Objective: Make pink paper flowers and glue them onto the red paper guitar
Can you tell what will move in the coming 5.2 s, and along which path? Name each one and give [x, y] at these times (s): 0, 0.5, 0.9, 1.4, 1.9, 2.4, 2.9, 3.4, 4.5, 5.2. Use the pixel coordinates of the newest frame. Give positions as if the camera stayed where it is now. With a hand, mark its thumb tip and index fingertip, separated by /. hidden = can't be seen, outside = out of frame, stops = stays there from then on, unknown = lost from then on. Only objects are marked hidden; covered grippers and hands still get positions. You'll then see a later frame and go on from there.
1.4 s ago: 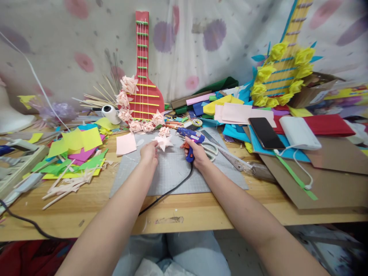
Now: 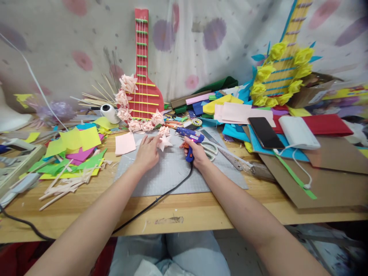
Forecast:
larger pink paper flower: [163, 141] [163, 141] [163, 141] [153, 137] [157, 146] [153, 146] [151, 147] [146, 130] [142, 131] [140, 136]
left hand: [154, 152]/[162, 136] [155, 152]/[163, 133] [156, 149]/[164, 134] [149, 140]/[148, 135] [158, 147]/[153, 144] [148, 146]/[150, 143] [156, 147]/[147, 143] [147, 130]/[144, 127] [141, 126]/[143, 128] [142, 136]/[139, 128]

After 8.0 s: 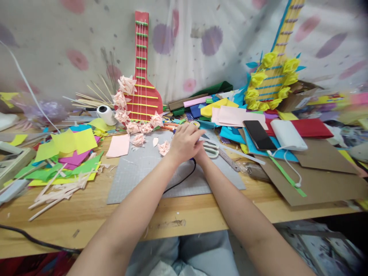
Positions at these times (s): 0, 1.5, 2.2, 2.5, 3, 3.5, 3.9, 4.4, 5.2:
small pink paper leaf: [155, 142] [150, 148] [148, 146] [143, 147] [147, 151] [139, 146] [137, 144] [148, 145] [148, 146]
left hand: [201, 139]/[203, 134] [153, 150]/[150, 147] [146, 149]/[145, 151] [144, 147]/[141, 146] [149, 151]/[142, 147] [141, 145]/[143, 146] [139, 143]/[140, 141] [150, 148]/[145, 140] [151, 148]/[145, 140]
right hand: [188, 134]/[184, 139] [173, 137]/[172, 144] [171, 140]/[170, 145] [171, 140]/[170, 145] [171, 140]/[170, 145] [170, 141]/[170, 145] [170, 142]/[171, 147] [166, 148]/[169, 152] [165, 148]/[167, 151]

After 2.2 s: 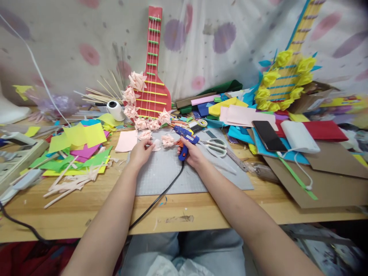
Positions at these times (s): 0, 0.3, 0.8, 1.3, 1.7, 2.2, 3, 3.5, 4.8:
small pink paper leaf: [155, 143] [151, 143] [155, 147] [147, 142] [145, 139] [156, 141] stops
left hand: [154, 145]/[153, 147] [152, 143]/[149, 142] [156, 147]/[149, 143] [149, 141]/[150, 142] [148, 139]/[148, 137] [158, 144]/[153, 136] stops
right hand: [180, 136]/[178, 141] [180, 136]/[178, 142] [180, 137]/[178, 141] [179, 137]/[179, 142] [179, 139]/[179, 144] [175, 144]/[177, 148] stops

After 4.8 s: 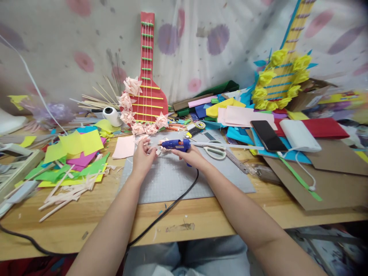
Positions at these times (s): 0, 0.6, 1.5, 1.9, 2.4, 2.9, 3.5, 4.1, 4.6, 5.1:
blue hot glue gun: [178, 145] [179, 145] [178, 145] [177, 146] [182, 142] [193, 140] stops
small pink paper leaf: [154, 146] [155, 145] [156, 146] [156, 146] [157, 146] [156, 147] [153, 149] [152, 141] [158, 133] hidden
left hand: [157, 148]/[151, 141] [156, 146]/[152, 145] [159, 147]/[157, 148] [160, 147]/[158, 147] [159, 147]/[158, 148] [155, 147]/[154, 147] [152, 147]/[148, 145] [154, 145]/[151, 144] [166, 134]/[162, 134] [166, 139]/[158, 135]
right hand: [171, 150]/[173, 152] [172, 149]/[175, 154] [171, 150]/[173, 152] [170, 151]/[171, 151] [175, 145]/[178, 152] [186, 137]/[186, 144] stops

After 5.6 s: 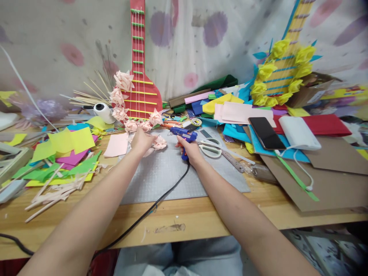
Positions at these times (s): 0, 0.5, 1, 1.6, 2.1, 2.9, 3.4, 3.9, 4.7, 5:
blue hot glue gun: [185, 136] [184, 135] [184, 135] [184, 135] [183, 137] [183, 137] [169, 146] stops
left hand: [157, 138]/[146, 131] [157, 138]/[147, 132] [159, 140]/[150, 133] [152, 134]/[146, 133] [151, 151]/[147, 150] [146, 146]/[144, 147] [148, 150]/[141, 144] stops
right hand: [177, 136]/[179, 144] [177, 136]/[178, 143] [177, 136]/[178, 143] [177, 136]/[178, 143] [176, 137]/[177, 145] [175, 138]/[177, 145] [161, 151]/[164, 153] stops

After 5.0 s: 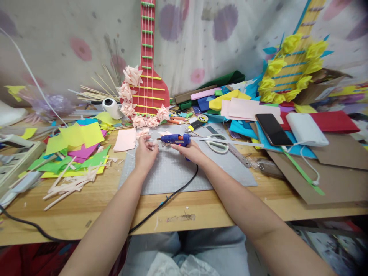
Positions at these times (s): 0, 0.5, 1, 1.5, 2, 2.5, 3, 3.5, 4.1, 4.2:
blue hot glue gun: [178, 140] [179, 140] [176, 142] [176, 141] [180, 139] [197, 132] stops
small pink paper leaf: [155, 141] [156, 141] [155, 143] [155, 143] [156, 140] [157, 140] [161, 138] [164, 136] hidden hidden
left hand: [158, 145]/[151, 138] [157, 144]/[150, 138] [157, 145]/[150, 137] [159, 145]/[151, 137] [158, 145]/[151, 136] [160, 141]/[153, 142] [162, 136]/[154, 136] [167, 137]/[167, 137] stops
right hand: [171, 145]/[173, 148] [171, 144]/[173, 148] [171, 147]/[171, 148] [170, 147]/[172, 148] [173, 143]/[174, 146] [192, 127]/[191, 135] stops

